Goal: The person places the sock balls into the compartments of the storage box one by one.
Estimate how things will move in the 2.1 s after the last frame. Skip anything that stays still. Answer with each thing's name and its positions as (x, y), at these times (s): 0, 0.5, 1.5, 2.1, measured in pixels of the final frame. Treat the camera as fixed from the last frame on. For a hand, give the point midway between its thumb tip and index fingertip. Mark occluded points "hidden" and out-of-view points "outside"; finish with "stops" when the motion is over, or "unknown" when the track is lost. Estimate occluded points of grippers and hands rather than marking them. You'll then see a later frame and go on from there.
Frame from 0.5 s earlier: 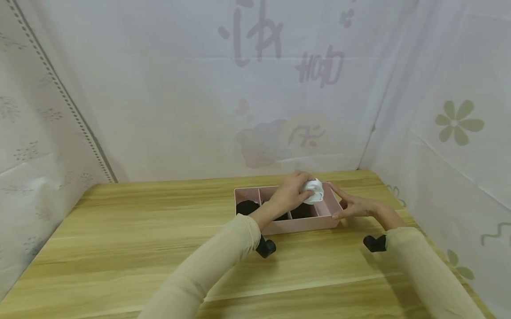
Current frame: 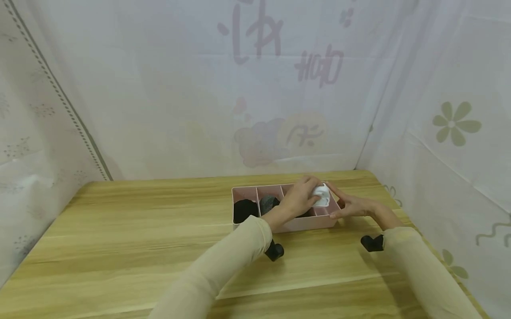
white sock ball: (321, 196) (325, 203) (327, 206) (326, 207)
left hand: (316, 192) (321, 200) (322, 209) (316, 208)

